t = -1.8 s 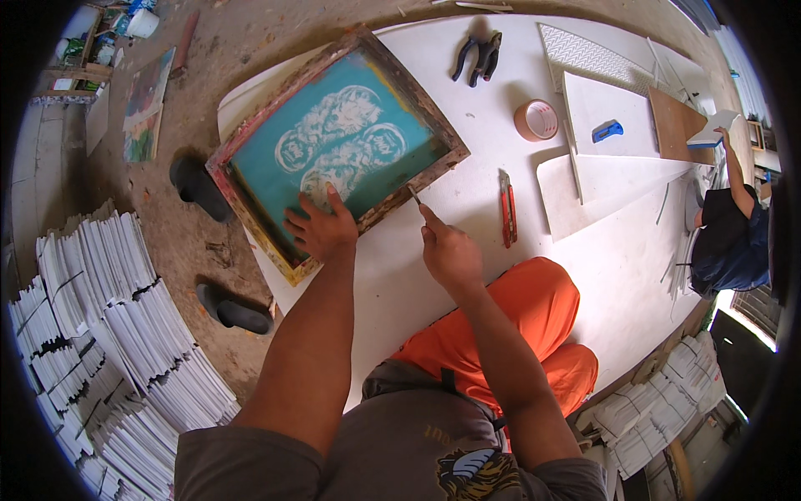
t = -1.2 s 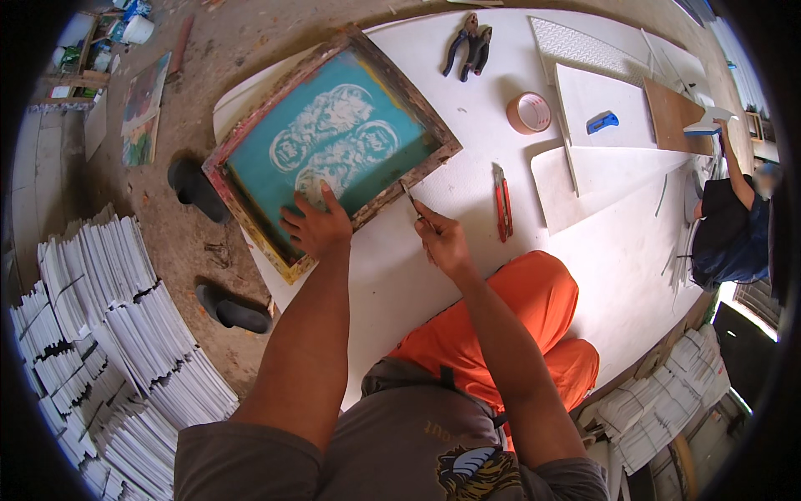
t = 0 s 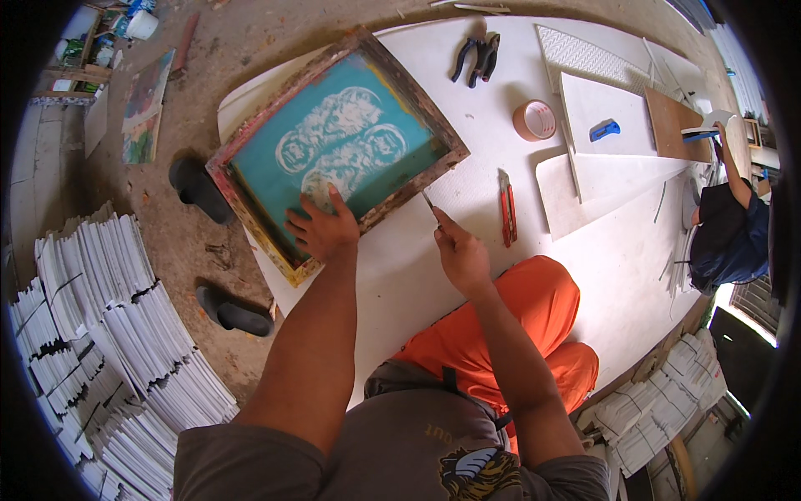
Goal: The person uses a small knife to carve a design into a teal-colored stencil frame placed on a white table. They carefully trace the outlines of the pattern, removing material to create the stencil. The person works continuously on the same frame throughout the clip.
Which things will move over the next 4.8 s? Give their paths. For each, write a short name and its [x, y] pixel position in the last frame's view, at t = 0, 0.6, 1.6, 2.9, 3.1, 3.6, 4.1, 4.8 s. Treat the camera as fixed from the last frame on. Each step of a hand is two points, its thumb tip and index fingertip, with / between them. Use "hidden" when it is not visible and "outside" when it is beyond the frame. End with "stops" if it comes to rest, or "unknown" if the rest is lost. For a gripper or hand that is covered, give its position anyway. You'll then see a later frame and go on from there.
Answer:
red and black handled screwdriver: [436, 214] [436, 211] [433, 211] [426, 214] [433, 202] [415, 211] [412, 211] [408, 211]
right hand: [437, 232]/[436, 207] [440, 232]/[437, 208] [435, 229]/[434, 206] [428, 213]/[421, 199] [433, 210]/[431, 190] [419, 227]/[418, 202] [419, 230]/[414, 207] [410, 230]/[409, 210]

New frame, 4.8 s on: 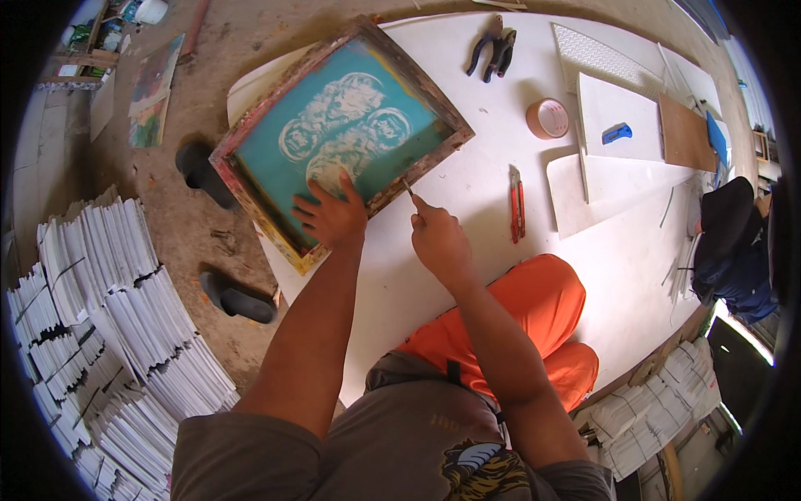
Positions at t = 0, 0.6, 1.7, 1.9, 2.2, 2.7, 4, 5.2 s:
red and black handled screwdriver: [418, 203] [417, 204] [424, 212] [426, 216] [434, 204] [431, 204] [430, 210] [458, 207]
right hand: [419, 221]/[419, 201] [418, 222]/[419, 201] [426, 209]/[421, 196] [429, 211]/[417, 204] [437, 222]/[436, 200] [435, 223]/[433, 201] [428, 217]/[426, 198] [450, 220]/[461, 205]

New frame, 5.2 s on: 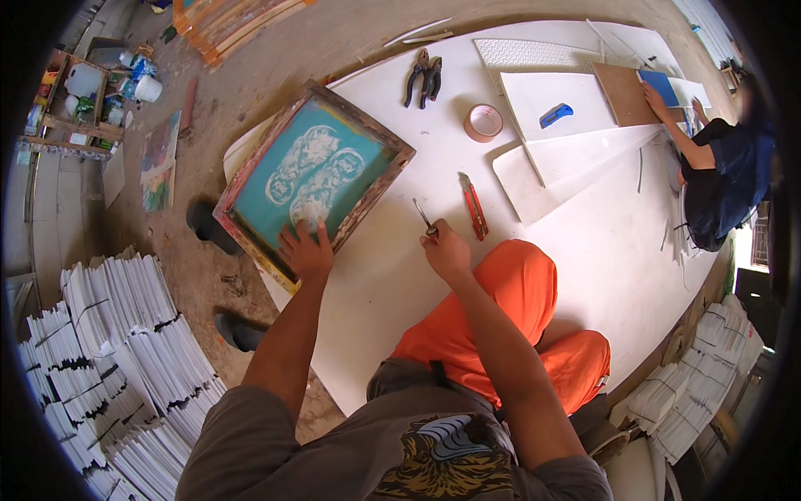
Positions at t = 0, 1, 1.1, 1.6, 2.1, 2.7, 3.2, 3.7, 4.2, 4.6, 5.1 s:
red and black handled screwdriver: [427, 224] [439, 188] [438, 190] [419, 196] [434, 133] [444, 220] [451, 231] [403, 221] [391, 219] stops
left hand: [321, 221]/[300, 220] [333, 228]/[310, 222] [334, 229]/[310, 222] [334, 228]/[311, 222] [334, 229]/[311, 225] [350, 240]/[335, 235] [329, 209]/[312, 214] [324, 211]/[304, 221] [325, 211]/[304, 221] unknown
right hand: [421, 237]/[430, 222] [427, 194]/[435, 195] [426, 197]/[432, 194] [418, 202]/[424, 198] [418, 138]/[423, 135] [436, 224]/[443, 209] [446, 246]/[451, 224] [408, 237]/[404, 214] [399, 236]/[394, 214] stops

